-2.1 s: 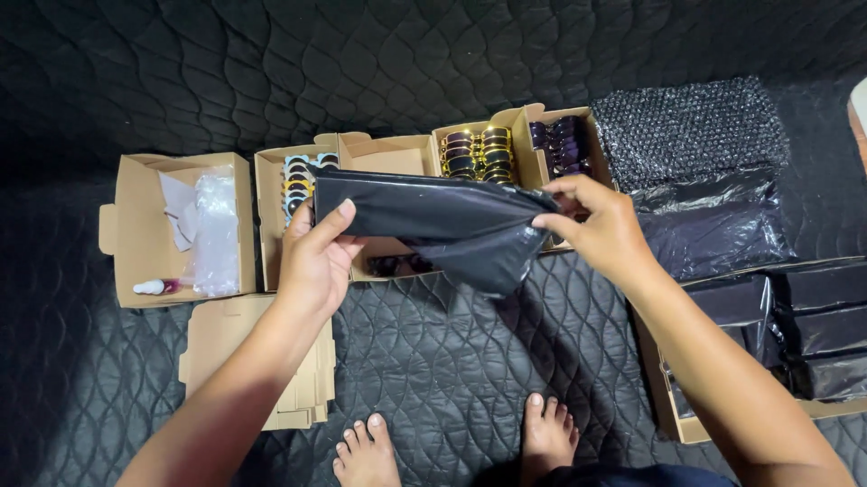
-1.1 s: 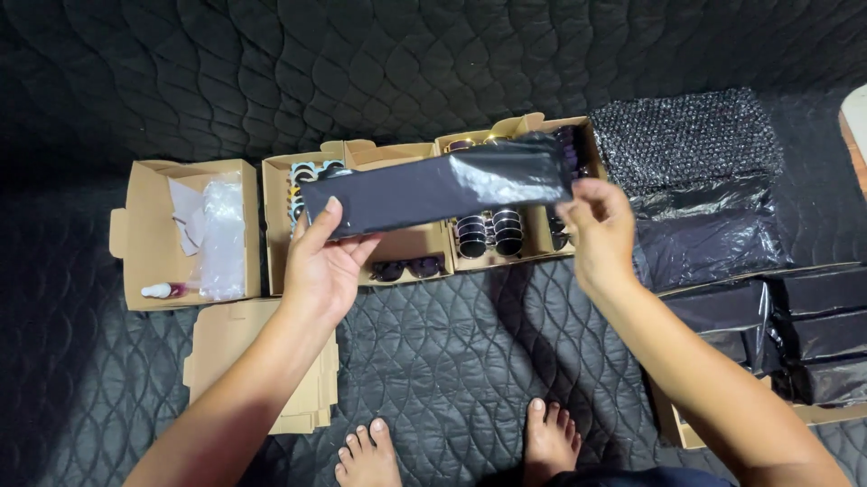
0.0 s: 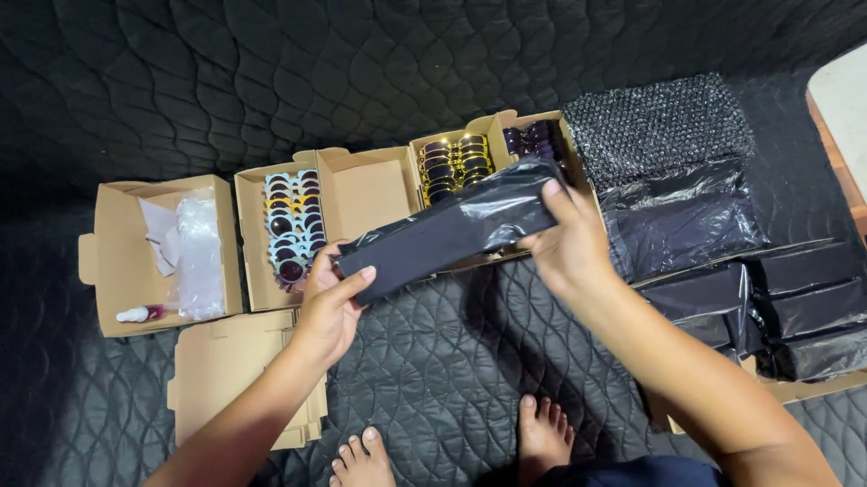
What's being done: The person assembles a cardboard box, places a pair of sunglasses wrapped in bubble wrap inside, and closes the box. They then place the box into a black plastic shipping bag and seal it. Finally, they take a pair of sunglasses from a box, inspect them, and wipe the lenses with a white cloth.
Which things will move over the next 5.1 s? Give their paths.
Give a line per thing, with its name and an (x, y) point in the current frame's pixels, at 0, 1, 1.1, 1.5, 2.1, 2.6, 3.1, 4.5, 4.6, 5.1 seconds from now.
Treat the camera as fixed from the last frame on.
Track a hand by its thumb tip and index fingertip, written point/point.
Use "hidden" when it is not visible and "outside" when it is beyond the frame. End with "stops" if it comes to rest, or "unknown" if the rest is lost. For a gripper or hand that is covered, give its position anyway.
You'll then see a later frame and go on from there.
black plastic-wrapped package: (447, 230) (432, 223) (430, 224) (478, 201) (487, 240) (464, 285) (576, 308) (699, 333) (704, 329) (701, 341)
left hand: (373, 271)/(353, 244) (366, 258)/(351, 243) (375, 253)/(362, 240) (431, 231)/(419, 223) (448, 283)/(419, 221) (437, 285)/(440, 266) (482, 331)/(474, 285) (424, 295)/(415, 271) (423, 296)/(412, 272) (412, 302)/(405, 272)
right hand: (546, 180)/(542, 176) (505, 216)/(472, 190) (524, 204)/(502, 165) (512, 220)/(513, 176) (477, 258)/(485, 212) (474, 307)/(474, 268) (580, 317)/(580, 298) (708, 332)/(754, 338) (708, 328)/(744, 311) (706, 341)/(742, 328)

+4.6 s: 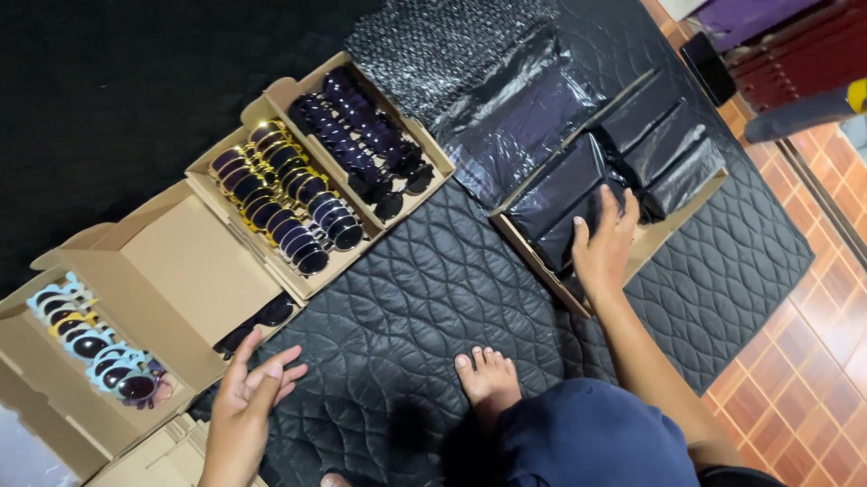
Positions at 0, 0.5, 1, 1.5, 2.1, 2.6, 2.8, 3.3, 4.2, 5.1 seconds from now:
black thick-framed sunglasses: (256, 326) (256, 326) (256, 326) (256, 326) (250, 332) (122, 276) outside outside outside outside
left hand: (274, 362)/(258, 330) (269, 371)/(253, 333) (257, 391)/(251, 346) (269, 417)/(274, 381) (289, 465)/(293, 415) (65, 438)/(69, 412) outside outside outside outside
right hand: (581, 219)/(604, 189) (584, 231)/(609, 203) (590, 262)/(604, 242) (528, 220)/(529, 197) (258, 329)/(236, 315) (128, 278)/(117, 262) (11, 302)/outside outside (7, 390)/outside (49, 429)/(22, 306)

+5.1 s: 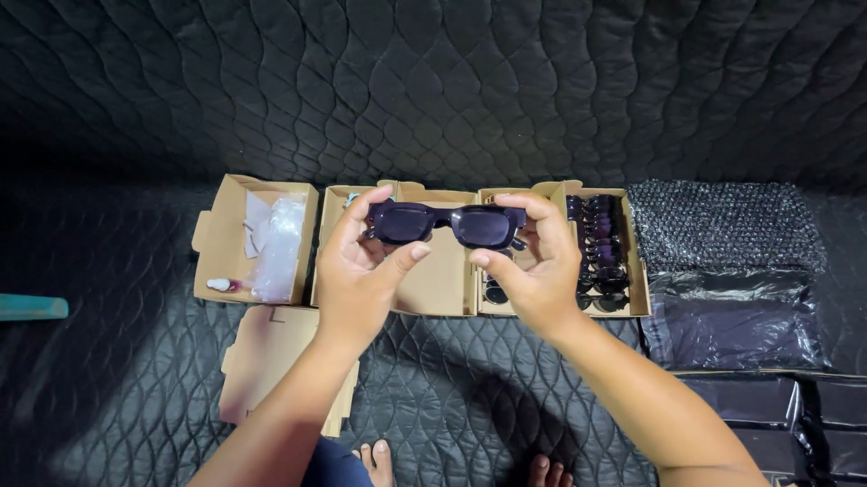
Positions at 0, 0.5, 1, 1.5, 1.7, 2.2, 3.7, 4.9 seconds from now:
black thick-framed sunglasses: (446, 223) (438, 220) (437, 216) (434, 222) (438, 225) (424, 228) (454, 227) (445, 248)
left hand: (421, 245)/(382, 188) (411, 243)/(375, 184) (384, 237)/(368, 183) (416, 242)/(373, 183) (424, 238)/(381, 188) (384, 226)/(368, 175) (460, 266)/(440, 231) (432, 263)/(451, 241)
right hand: (473, 252)/(506, 201) (521, 225)/(506, 187) (514, 216)/(506, 166) (453, 247)/(487, 194) (451, 233)/(486, 192) (470, 248)/(474, 219) (490, 199)/(470, 188) (468, 205)/(463, 185)

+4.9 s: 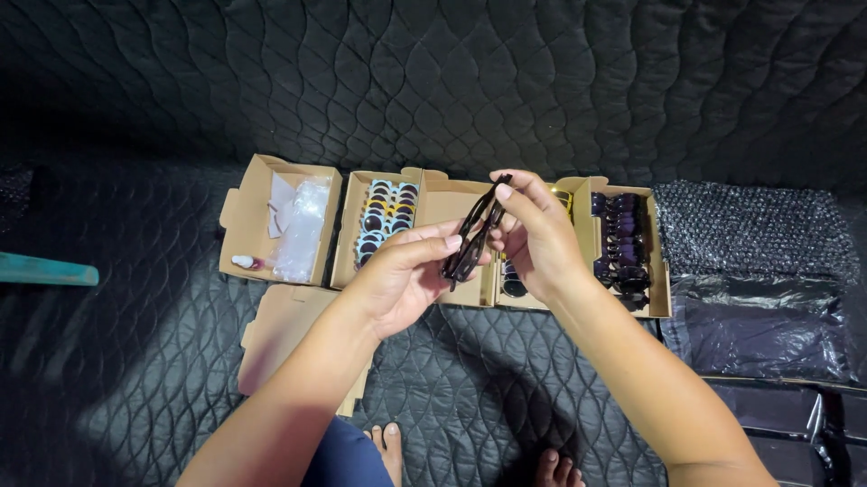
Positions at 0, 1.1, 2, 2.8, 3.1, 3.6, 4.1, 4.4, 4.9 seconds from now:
black thick-framed sunglasses: (477, 230) (479, 214) (473, 221) (465, 240) (466, 226) (469, 200) (446, 211) (444, 214) (440, 215)
left hand: (464, 244)/(481, 225) (457, 241)/(418, 170) (427, 220)/(412, 182) (324, 171)/(358, 182) (347, 178)/(365, 164) (445, 238)/(422, 177) (442, 232)/(411, 174) (441, 233)/(412, 190) (442, 237)/(414, 197)
right hand: (500, 190)/(494, 172) (521, 193)/(507, 184) (499, 229)/(510, 183) (480, 251)/(472, 221) (495, 223)/(493, 202) (516, 206)/(514, 179) (476, 232)/(479, 208) (476, 223)/(478, 210) (526, 193)/(516, 183)

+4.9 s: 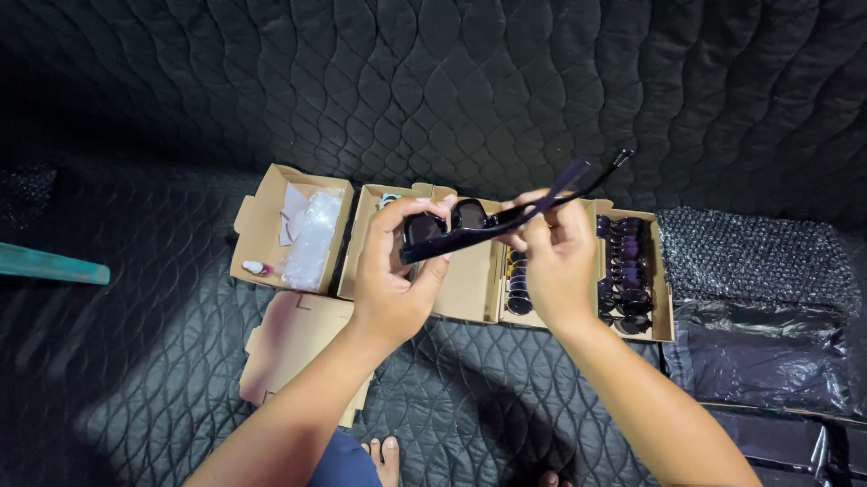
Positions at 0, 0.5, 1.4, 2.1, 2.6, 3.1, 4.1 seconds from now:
black thick-framed sunglasses: (450, 226) (449, 240) (434, 246) (429, 240) (431, 236) (428, 237) (439, 233)
left hand: (452, 246)/(428, 207) (461, 250)/(438, 213) (449, 252)/(429, 196) (425, 229)/(431, 212) (426, 225)/(429, 225) (417, 226)/(403, 222) (379, 219)/(408, 231)
right hand: (532, 210)/(523, 200) (503, 213)/(513, 199) (524, 203)/(525, 198) (563, 186)/(539, 194) (485, 238)/(499, 209) (470, 247)/(469, 228) (488, 209)/(481, 212)

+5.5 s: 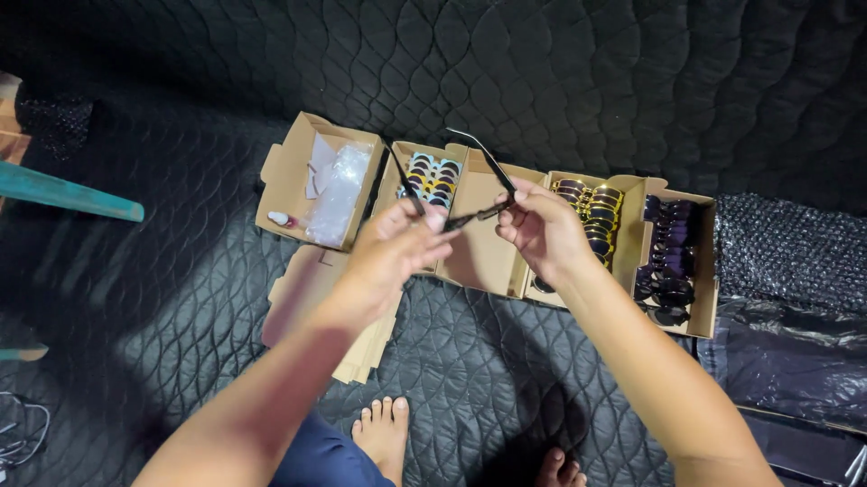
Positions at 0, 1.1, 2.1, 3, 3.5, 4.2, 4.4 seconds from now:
black thick-framed sunglasses: (469, 218) (472, 193) (514, 223) (536, 124) (517, 227) (538, 214) (544, 220)
left hand: (438, 218)/(438, 208) (422, 199)/(416, 165) (458, 194)/(451, 144) (466, 177)/(469, 185) (459, 175)/(457, 160) (308, 172)/(312, 153) (290, 209)/(297, 205)
right hand: (517, 197)/(501, 179) (533, 192)/(537, 172) (589, 178)/(578, 152) (595, 169)/(587, 170) (589, 194)/(573, 163) (589, 205)/(581, 198) (595, 211)/(584, 206)

